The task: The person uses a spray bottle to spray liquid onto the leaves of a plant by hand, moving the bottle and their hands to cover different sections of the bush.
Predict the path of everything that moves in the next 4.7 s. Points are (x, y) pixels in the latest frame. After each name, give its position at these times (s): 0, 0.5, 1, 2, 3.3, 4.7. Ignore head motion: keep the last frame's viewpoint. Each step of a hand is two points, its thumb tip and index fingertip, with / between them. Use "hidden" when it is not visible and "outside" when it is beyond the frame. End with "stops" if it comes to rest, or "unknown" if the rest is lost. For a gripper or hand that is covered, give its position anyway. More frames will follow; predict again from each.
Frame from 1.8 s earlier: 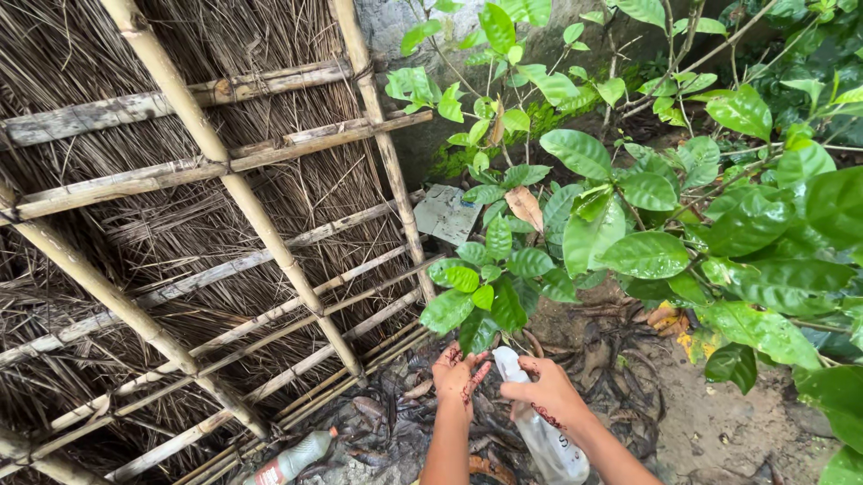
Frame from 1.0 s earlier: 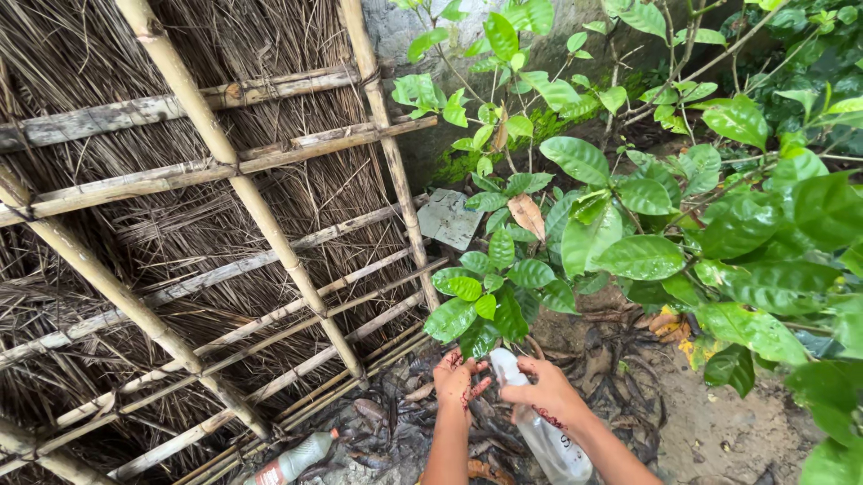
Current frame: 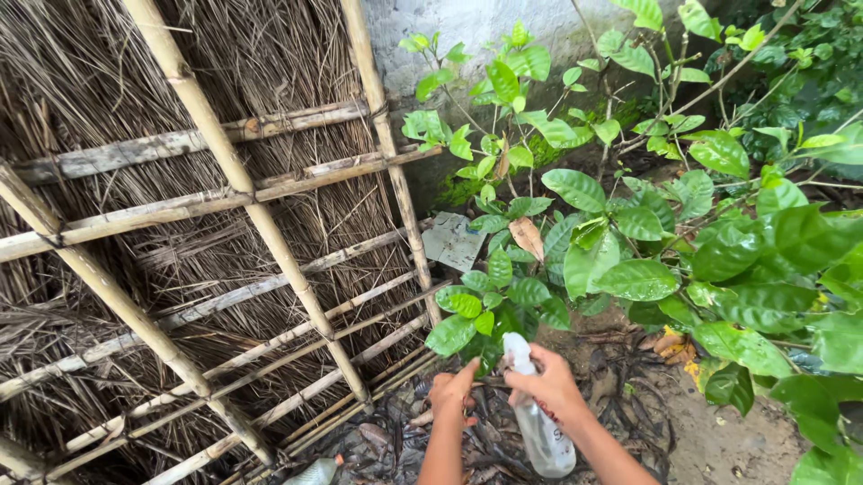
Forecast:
clear spray bottle with white nozzle: (539, 420) (547, 412) (550, 412) (540, 399) (542, 385) (555, 374)
left hand: (475, 365)/(468, 379) (482, 330)/(483, 333) (480, 354)/(475, 338) (470, 333)/(468, 341) (465, 314)/(468, 310) (479, 308)/(473, 297)
right hand: (509, 376)/(508, 362) (506, 367)/(502, 356) (509, 369)/(511, 368) (500, 356)/(499, 348) (496, 342)/(500, 338) (511, 334)/(522, 320)

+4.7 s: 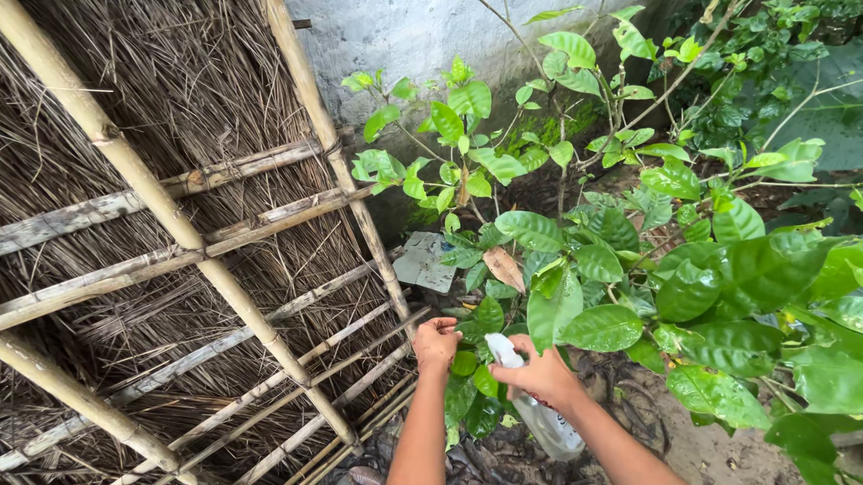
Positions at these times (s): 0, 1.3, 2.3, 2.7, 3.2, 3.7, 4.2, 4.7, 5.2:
clear spray bottle with white nozzle: (542, 408) (563, 416) (582, 437) (594, 442) (596, 438) (579, 443) (564, 440) outside hidden
left hand: (460, 335)/(453, 324) (484, 326)/(474, 321) (480, 341)/(476, 335) (480, 339)/(476, 332) (479, 340)/(477, 334) (473, 343)/(468, 336) (459, 352)/(447, 342) (460, 331)/(442, 316) (749, 480)/(661, 357)
right hand: (492, 370)/(503, 350) (519, 375)/(528, 376) (538, 396)/(560, 387) (552, 397)/(574, 386) (554, 385)/(567, 372) (534, 397)/(538, 391) (522, 384)/(527, 374) (581, 434)/(584, 406) unknown

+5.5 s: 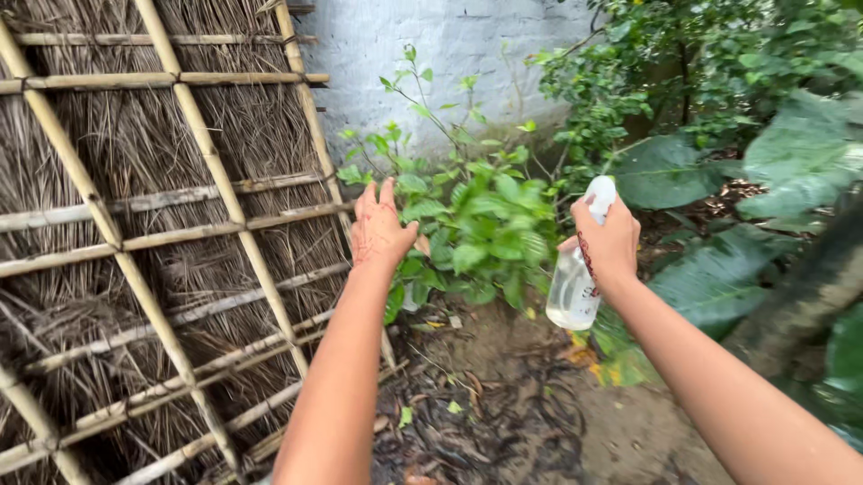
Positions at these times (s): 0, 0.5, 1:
clear spray bottle with white nozzle: (578, 267) (728, 337) outside
left hand: (418, 227)/(389, 179) (481, 259)/(452, 192) (588, 292)/(573, 216)
right hand: (576, 203)/(583, 208) (709, 262)/(734, 260) (859, 314)/outside

